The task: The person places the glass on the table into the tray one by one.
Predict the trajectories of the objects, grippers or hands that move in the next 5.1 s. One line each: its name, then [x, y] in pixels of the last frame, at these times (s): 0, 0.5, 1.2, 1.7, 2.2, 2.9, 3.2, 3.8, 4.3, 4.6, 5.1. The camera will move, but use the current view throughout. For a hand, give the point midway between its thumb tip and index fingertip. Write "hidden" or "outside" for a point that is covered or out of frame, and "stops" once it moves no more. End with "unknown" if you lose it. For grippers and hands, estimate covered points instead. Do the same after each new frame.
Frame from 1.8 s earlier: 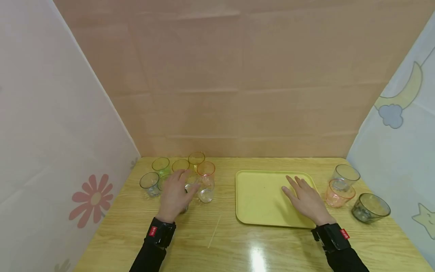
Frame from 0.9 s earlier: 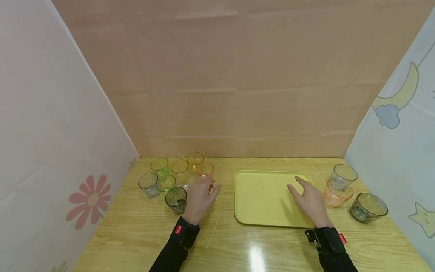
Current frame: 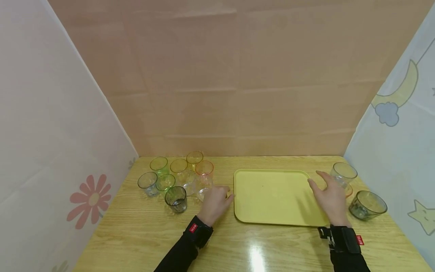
smoky gray glass: [368, 206] [368, 206] [368, 206] [368, 206] [366, 201] [368, 189] [368, 184] [343, 176] [316, 174] [306, 175] [306, 173]
left hand: [235, 197] [238, 204] stops
right hand: [320, 176] [351, 176] [372, 189] [376, 198] [376, 198] [381, 185] [379, 180] [351, 175] [323, 173] [310, 171] [309, 168]

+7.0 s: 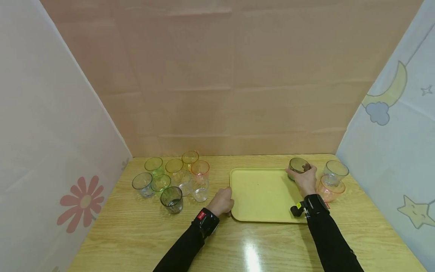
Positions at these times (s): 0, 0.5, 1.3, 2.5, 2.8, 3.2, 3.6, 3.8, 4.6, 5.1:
pink glass: [331, 189] [331, 189] [331, 189] [331, 189] [331, 189] [331, 189] [330, 189] [330, 188] [329, 185] [321, 181]
right hand: [304, 166] [306, 161] [317, 157] [341, 173] [343, 177] [342, 180] [339, 185] [338, 186] [332, 179] [325, 175]

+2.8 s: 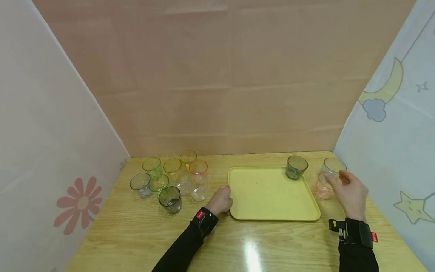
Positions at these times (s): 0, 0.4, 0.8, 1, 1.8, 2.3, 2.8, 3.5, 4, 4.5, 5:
pink glass: [327, 187] [327, 187] [328, 186] [328, 186] [327, 183] [318, 178] [310, 178] [305, 183] stops
right hand: [341, 174] [340, 178] [337, 182] [336, 183] [330, 177] [323, 173] [312, 173] [308, 178] [308, 181] [308, 180] [314, 180]

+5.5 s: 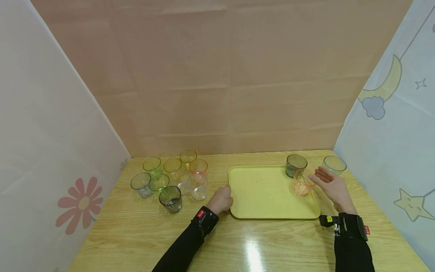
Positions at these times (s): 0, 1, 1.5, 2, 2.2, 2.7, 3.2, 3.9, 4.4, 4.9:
pale blue glass: [333, 167] [333, 167] [333, 167] [333, 167] [331, 168] [331, 168] [330, 168] [334, 165] [336, 170] [335, 177]
right hand: [323, 174] [342, 169] [350, 167] [346, 165] [342, 164] [341, 163] [338, 163] [343, 161] [341, 167] [339, 174]

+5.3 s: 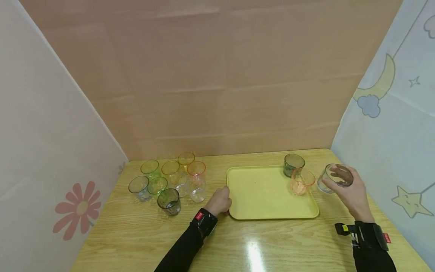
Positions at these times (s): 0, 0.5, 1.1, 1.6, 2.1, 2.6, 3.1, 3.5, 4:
pale blue glass: [335, 178] [331, 183] [324, 193] [317, 198] [313, 201] stops
right hand: [340, 176] [336, 182] [327, 193] [322, 200] [318, 204] [322, 202] [337, 188] [332, 185] [316, 191]

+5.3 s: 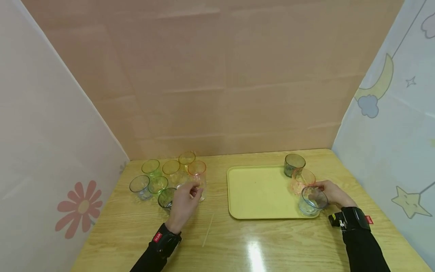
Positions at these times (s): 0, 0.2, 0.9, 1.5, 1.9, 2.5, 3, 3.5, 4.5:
clear glass: [198, 187] [198, 187] [198, 187] [198, 187] [198, 185] [209, 182] [221, 177] [235, 175] [258, 160]
left hand: [204, 190] [193, 189] [187, 194] [200, 191] [201, 189] [214, 182] [225, 178] [239, 174] [265, 161]

